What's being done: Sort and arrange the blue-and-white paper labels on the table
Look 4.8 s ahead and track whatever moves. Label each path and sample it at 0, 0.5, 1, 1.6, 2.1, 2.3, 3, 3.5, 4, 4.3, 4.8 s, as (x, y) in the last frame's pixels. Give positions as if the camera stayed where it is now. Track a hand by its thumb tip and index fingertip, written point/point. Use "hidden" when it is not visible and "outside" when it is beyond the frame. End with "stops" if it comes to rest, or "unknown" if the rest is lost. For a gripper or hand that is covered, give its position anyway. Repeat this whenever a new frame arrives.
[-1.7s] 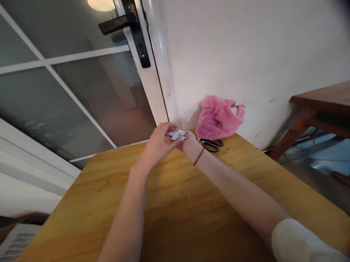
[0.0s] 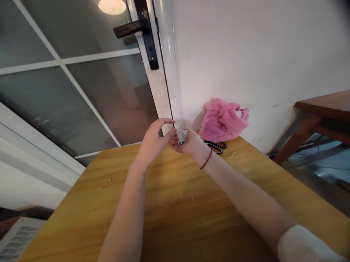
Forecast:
stack of blue-and-white paper labels: (181, 136) (174, 128) (163, 122) (170, 122) (170, 124) (166, 124) (167, 127) (166, 124) (168, 125) (171, 126) (177, 145)
left hand: (175, 129)/(176, 124) (175, 132)/(176, 129) (163, 120)/(163, 125) (175, 126)/(169, 123) (171, 124)/(172, 122) (173, 126)/(172, 123) (169, 123)/(170, 121) (170, 124)/(169, 122) (172, 129)/(170, 121) (174, 129)/(170, 121) (179, 146)/(176, 143)
right hand: (179, 131)/(177, 128) (176, 123)/(171, 125) (162, 124)/(164, 121) (170, 116)/(172, 123) (169, 128)/(172, 132) (169, 131)/(171, 134) (170, 120)/(172, 128) (169, 123)/(172, 126) (169, 124)/(171, 128) (171, 123)/(173, 128) (177, 135)/(175, 140)

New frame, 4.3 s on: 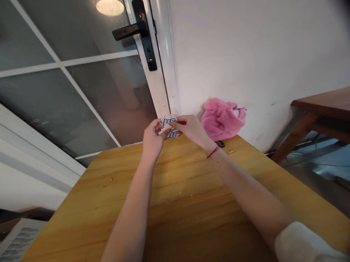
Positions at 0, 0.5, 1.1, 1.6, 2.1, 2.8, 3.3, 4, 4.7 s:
stack of blue-and-white paper labels: (170, 125) (176, 144) (176, 148) (175, 148) (176, 151) stops
left hand: (173, 129)/(168, 121) (178, 145)/(175, 142) (177, 150)/(177, 143) (178, 151)/(179, 144) (178, 153)/(180, 145) (178, 152)/(178, 145) (180, 153)/(180, 146) (178, 152)/(181, 145) (177, 154)/(179, 147)
right hand: (170, 122)/(172, 128) (176, 135)/(174, 139) (177, 140)/(173, 141) (178, 139)/(173, 140) (177, 139)/(174, 142) (177, 140)/(173, 142) (178, 139)/(175, 141) (177, 140)/(173, 142) (175, 144)/(173, 144)

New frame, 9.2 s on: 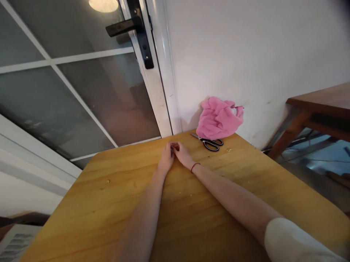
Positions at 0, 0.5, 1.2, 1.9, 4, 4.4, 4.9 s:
stack of blue-and-white paper labels: (172, 151) (172, 151) (171, 151) (169, 150) (172, 151) (190, 238) (174, 190)
left hand: (173, 152)/(175, 144) (174, 153)/(173, 145) (172, 153)/(168, 151) (174, 153)/(172, 145) (170, 150)/(166, 140) (118, 175)/(117, 169) (116, 179)/(117, 172)
right hand: (173, 148)/(172, 145) (174, 148)/(172, 147) (174, 148)/(172, 147) (173, 149)/(171, 148) (174, 151)/(173, 150) (190, 229)/(186, 229) (178, 185)/(177, 185)

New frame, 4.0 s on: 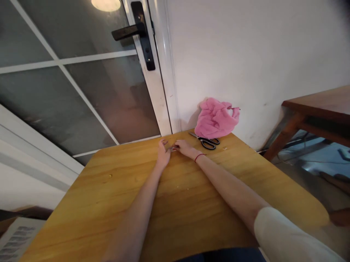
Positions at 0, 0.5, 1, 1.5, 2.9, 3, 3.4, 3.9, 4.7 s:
stack of blue-and-white paper labels: (171, 148) (186, 225) (172, 184) (168, 142) (160, 138) (137, 154) (79, 251) (138, 153) (161, 144)
left hand: (169, 147)/(166, 138) (121, 169)/(119, 164) (118, 173)/(119, 166) (121, 175)/(124, 167) (72, 178)/(65, 175) unknown
right hand: (174, 148)/(172, 148) (186, 217)/(183, 218) (176, 179)/(176, 179) (167, 147)/(166, 148) (152, 144)/(151, 147) (138, 158)/(137, 160) (81, 246)/(84, 243) (142, 156)/(139, 159) (165, 147)/(165, 148)

